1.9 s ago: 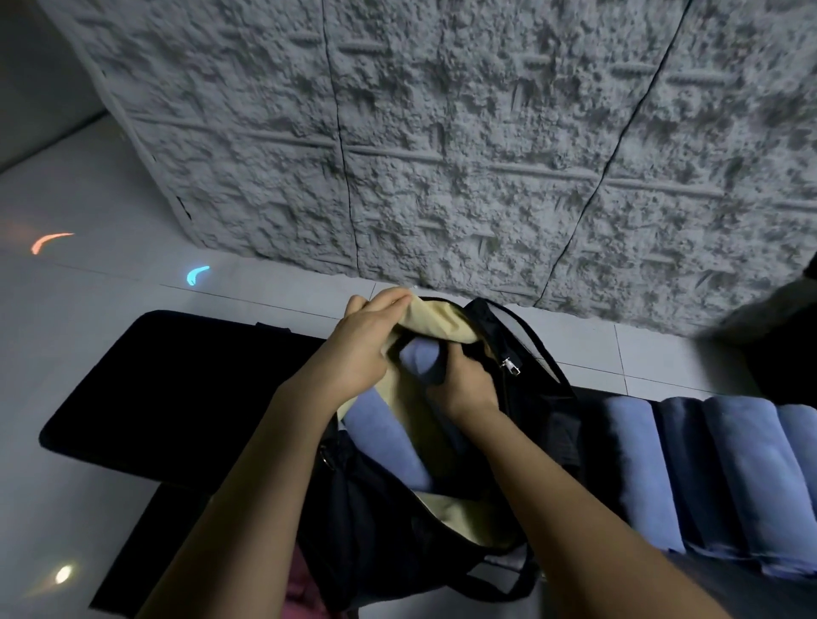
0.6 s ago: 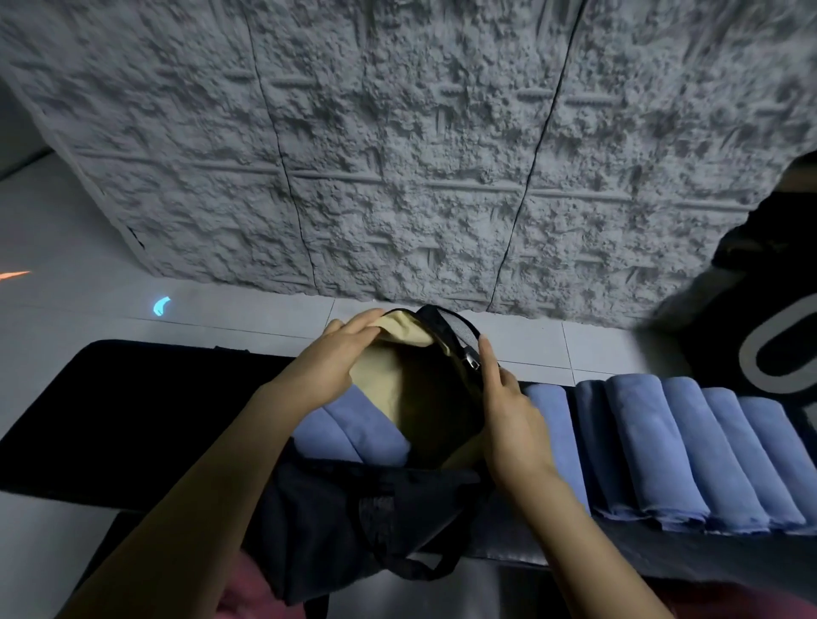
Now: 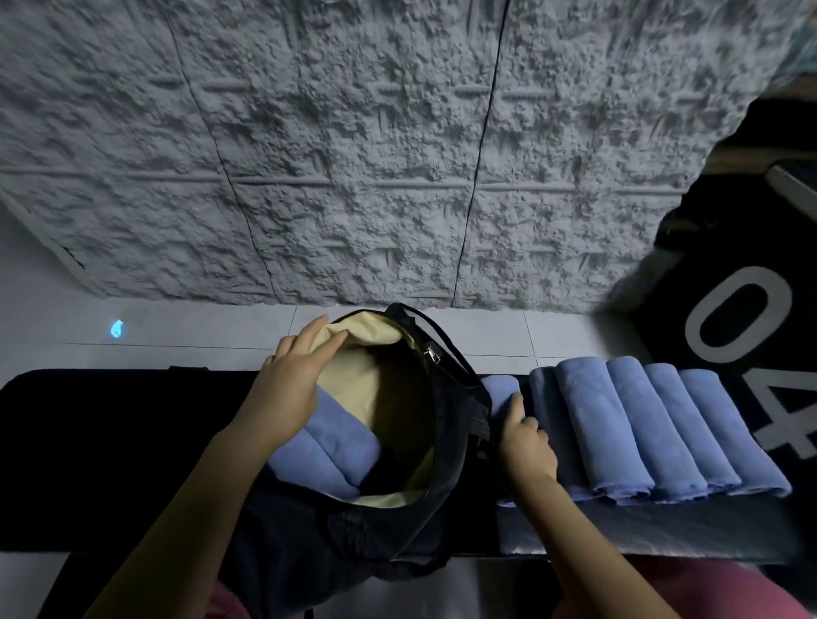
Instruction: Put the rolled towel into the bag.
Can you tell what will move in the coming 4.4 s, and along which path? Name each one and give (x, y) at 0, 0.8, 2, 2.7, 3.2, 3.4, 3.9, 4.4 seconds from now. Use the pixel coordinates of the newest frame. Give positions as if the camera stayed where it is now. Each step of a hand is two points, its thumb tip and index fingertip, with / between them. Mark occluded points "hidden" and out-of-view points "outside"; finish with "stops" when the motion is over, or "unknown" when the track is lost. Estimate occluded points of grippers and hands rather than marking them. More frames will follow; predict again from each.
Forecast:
black duffel bag with yellow lining: (364, 479) (334, 488) (335, 484) (345, 478) (367, 473) (362, 469) (357, 468) (365, 469)
rolled blue towel: (507, 428) (421, 421) (350, 388) (342, 398) (345, 394) (342, 387) (352, 411) (352, 411)
left hand: (291, 377)/(342, 326) (384, 371)/(392, 369) (276, 368)/(317, 315) (285, 367)/(321, 315) (377, 410)/(379, 396) (384, 419)/(375, 416) (347, 370)/(376, 340) (316, 333)/(346, 302)
right hand: (511, 429)/(522, 392) (400, 403)/(406, 371) (358, 393)/(369, 378) (317, 419)/(333, 374) (396, 379)/(412, 328) (424, 335)/(420, 315) (392, 388)/(401, 360) (561, 386)/(573, 373)

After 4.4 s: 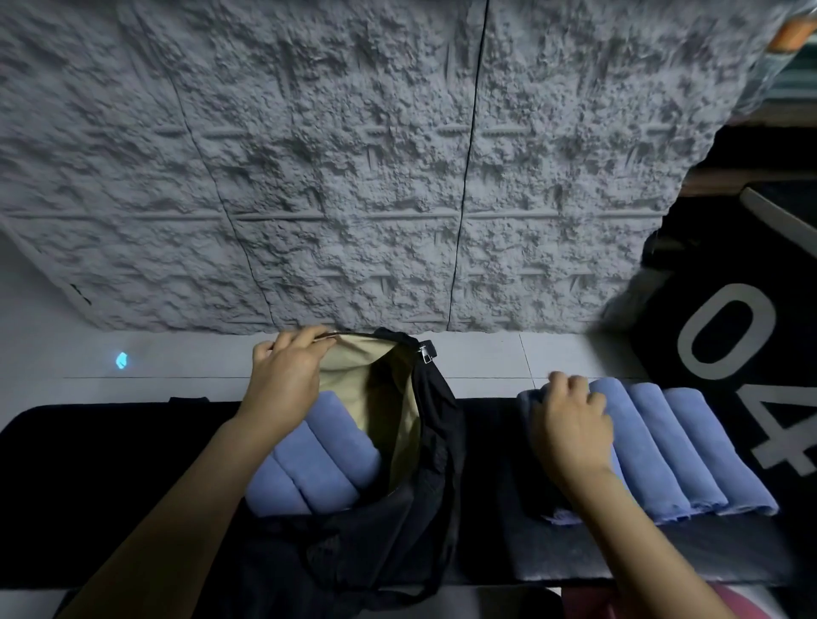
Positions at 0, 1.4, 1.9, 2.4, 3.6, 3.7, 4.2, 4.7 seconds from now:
black duffel bag with yellow lining: (351, 498) (316, 512) (309, 507) (344, 504) (389, 486) (401, 486) (411, 490) (394, 493)
rolled blue towel: (345, 438) (345, 438) (345, 438) (321, 414) (405, 420) stops
rolled blue towel: (574, 440) (369, 419) (370, 408) (352, 397) (433, 400) stops
rolled blue towel: (640, 448) (640, 448) (640, 448) (640, 448) (640, 448) (640, 448) (620, 440) (568, 410)
left hand: (304, 365)/(333, 334) (290, 371)/(324, 346) (287, 367)/(333, 329) (349, 443)/(383, 408) (287, 385)/(335, 333) (285, 391)/(329, 340) (283, 429)/(322, 389) (302, 448)/(298, 383)
right hand: (544, 409)/(554, 397) (342, 406)/(352, 384) (367, 417)/(379, 383) (413, 452)/(406, 411) (507, 409)/(519, 389) (545, 404)/(553, 409) (588, 431)/(628, 420) (527, 378)/(530, 359)

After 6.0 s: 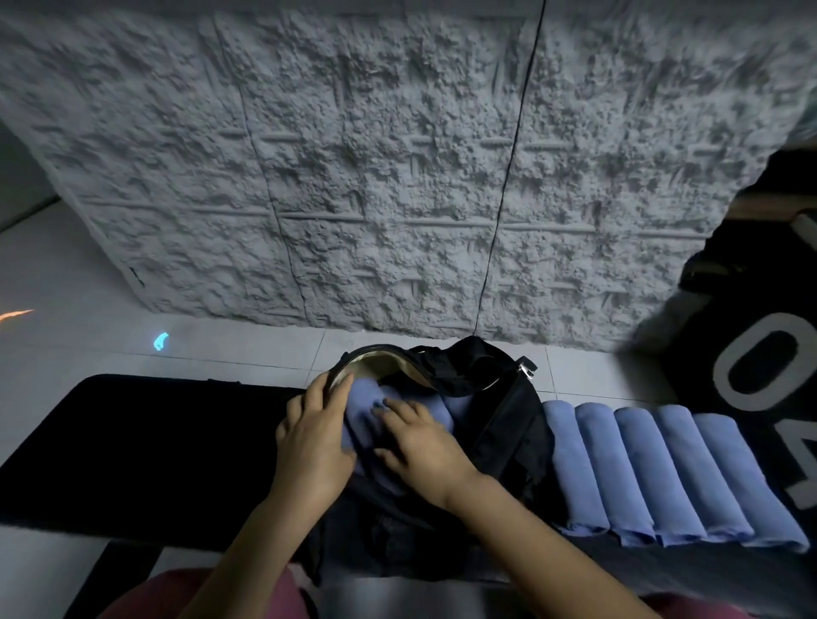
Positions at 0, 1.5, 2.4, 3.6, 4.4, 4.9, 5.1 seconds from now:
rolled blue towel: (574, 466) (550, 399) (407, 399) (404, 413) (407, 415) (407, 410) (402, 404)
rolled blue towel: (614, 472) (614, 472) (614, 472) (614, 472) (596, 454) (606, 449) (547, 437)
left hand: (344, 439)/(347, 362) (373, 334)/(423, 307) (370, 333)/(423, 301) (451, 469)/(437, 451) (450, 454)/(447, 445) (441, 436)/(431, 411) (446, 443)/(425, 406)
right hand: (377, 445)/(373, 402) (542, 408)/(513, 369) (376, 406)/(401, 369) (494, 456)/(485, 462) (571, 464)/(595, 433) (566, 446)/(562, 413) (530, 451)/(495, 410)

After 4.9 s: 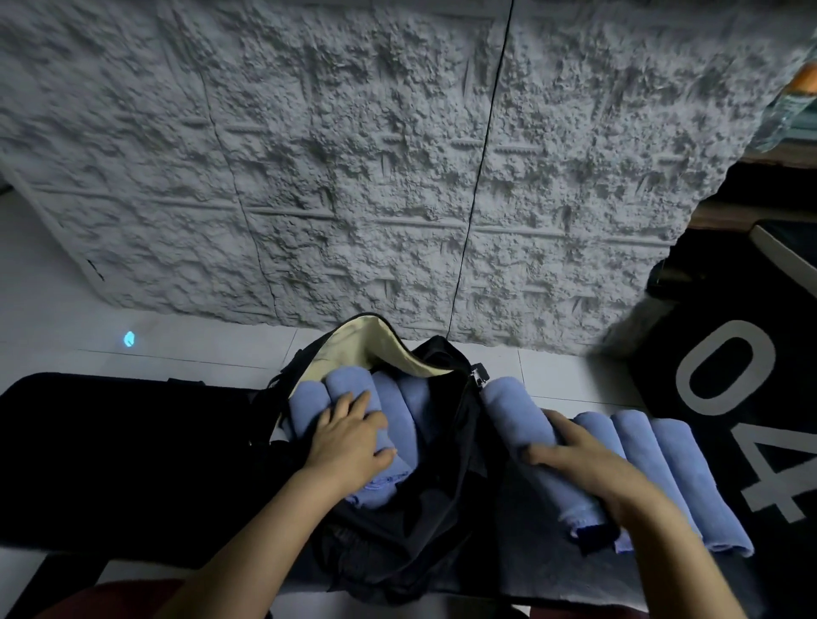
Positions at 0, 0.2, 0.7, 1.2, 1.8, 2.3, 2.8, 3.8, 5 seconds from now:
black duffel bag with yellow lining: (383, 472) (383, 472) (383, 472) (369, 474) (374, 476) (377, 476) (381, 481) (375, 489) (381, 480)
rolled blue towel: (361, 415) (356, 409) (344, 411) (333, 396) (336, 402) (404, 421) stops
rolled blue towel: (543, 457) (479, 448) (381, 400) (373, 403) (380, 413) (444, 422) stops
rolled blue towel: (603, 440) (603, 440) (603, 440) (603, 440) (603, 440) (603, 440) (595, 474) (417, 380) (481, 425)
left hand: (394, 442)/(387, 416) (399, 449)/(381, 411) (392, 449)/(368, 389) (403, 412)/(382, 360) (410, 431)/(399, 387) (406, 402)/(415, 400) (364, 373)/(382, 355) (350, 349)/(391, 300) (385, 419)/(394, 402)
right hand: (513, 452)/(513, 418) (469, 459)/(440, 416) (379, 426)/(402, 379) (416, 373)/(431, 357) (435, 402)/(431, 395) (476, 430)/(473, 423) (582, 466)/(604, 455) (418, 386)/(435, 350) (486, 393)/(489, 350)

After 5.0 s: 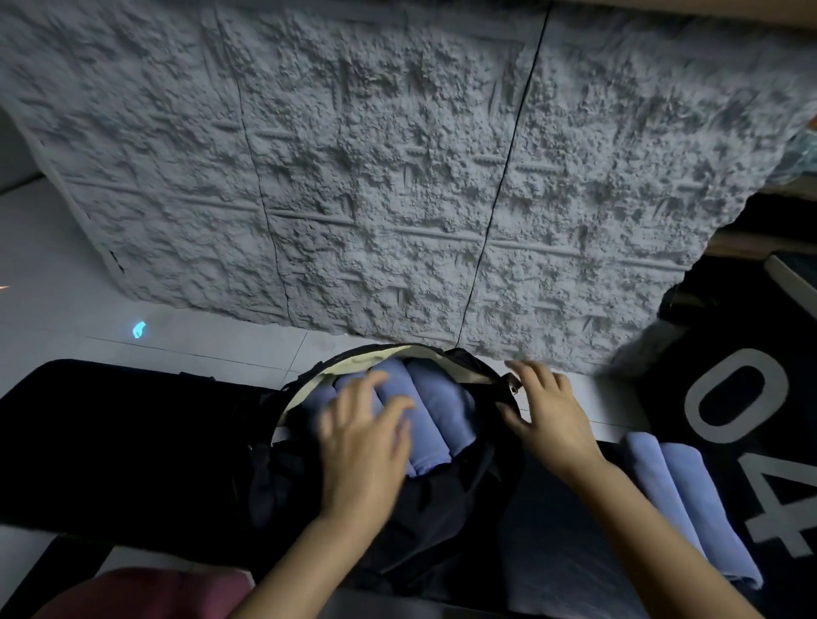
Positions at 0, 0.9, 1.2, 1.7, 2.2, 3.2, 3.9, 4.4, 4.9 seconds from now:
black duffel bag with yellow lining: (389, 485) (423, 462) (425, 475) (416, 481) (418, 482) (406, 467) stops
rolled blue towel: (661, 491) (661, 491) (661, 491) (661, 491) (661, 491) (682, 509) (572, 486) (679, 535) (679, 535)
rolled blue towel: (711, 514) (711, 514) (711, 514) (711, 514) (711, 514) (706, 503) (605, 487) (700, 496) (548, 509)
left hand: (403, 425)/(412, 409) (320, 409)/(351, 344) (297, 423)/(366, 383) (334, 408)/(360, 336) (325, 515)/(347, 487) (668, 529)/(673, 516) (598, 551)/(599, 509) (629, 414)/(631, 414) (460, 455)/(467, 450)
right hand: (501, 406)/(505, 364) (586, 442)/(578, 417) (547, 418)/(551, 410) (468, 472)/(478, 437) (521, 522)/(528, 511) (705, 497)/(718, 477) (592, 523)/(615, 482) (703, 521)/(666, 473) (596, 468)/(537, 446)

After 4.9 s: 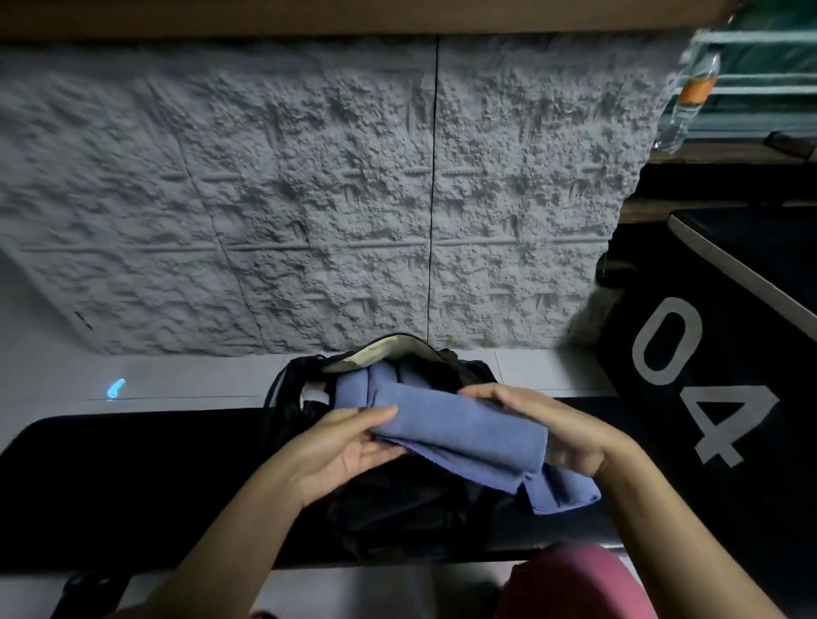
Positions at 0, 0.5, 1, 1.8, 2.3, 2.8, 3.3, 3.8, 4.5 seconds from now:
black duffel bag with yellow lining: (389, 472) (389, 472) (393, 468) (393, 463) (382, 471) (342, 468) (334, 460) stops
rolled blue towel: (562, 489) (562, 489) (562, 489) (562, 489) (562, 489) (562, 489) (580, 429) (562, 429) (551, 435)
rolled blue towel: (462, 433) (459, 379) (376, 369) (402, 467) (385, 463) stops
left hand: (398, 411)/(410, 411) (437, 443)/(425, 407) (356, 474)/(359, 451) (342, 466)/(317, 457) (398, 482)/(398, 435) (353, 492)/(348, 440) (487, 435)/(496, 433) (472, 472)/(481, 430) (486, 467)/(491, 431)
right hand: (493, 396)/(462, 395) (413, 412)/(413, 404) (407, 426)/(416, 387) (429, 442)/(469, 449) (424, 420)/(444, 392) (391, 423)/(407, 394) (504, 452)/(501, 445) (483, 442)/(472, 423) (578, 447)/(590, 420)

